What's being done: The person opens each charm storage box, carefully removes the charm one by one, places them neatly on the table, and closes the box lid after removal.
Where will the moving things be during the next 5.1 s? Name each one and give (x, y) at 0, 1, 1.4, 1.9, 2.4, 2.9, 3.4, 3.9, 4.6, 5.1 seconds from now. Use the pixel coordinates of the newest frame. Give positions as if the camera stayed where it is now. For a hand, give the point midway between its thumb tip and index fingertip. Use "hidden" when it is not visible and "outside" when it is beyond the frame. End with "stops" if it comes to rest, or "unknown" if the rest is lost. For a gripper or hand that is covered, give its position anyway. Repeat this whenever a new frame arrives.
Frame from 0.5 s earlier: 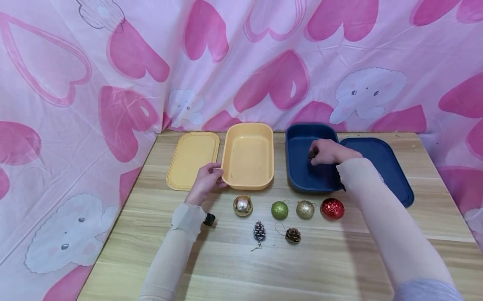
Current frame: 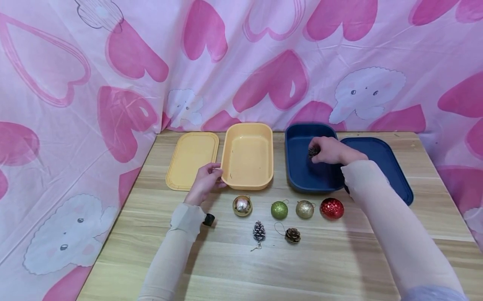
dark brown pine cone: (314, 151) (315, 148) (317, 149) (318, 148) (319, 151) (317, 156) (317, 161) (319, 172) (325, 190) (324, 207)
right hand: (312, 154) (312, 150) (314, 151) (314, 149) (315, 152) (315, 158) (315, 163) (318, 172) (325, 192) (324, 209)

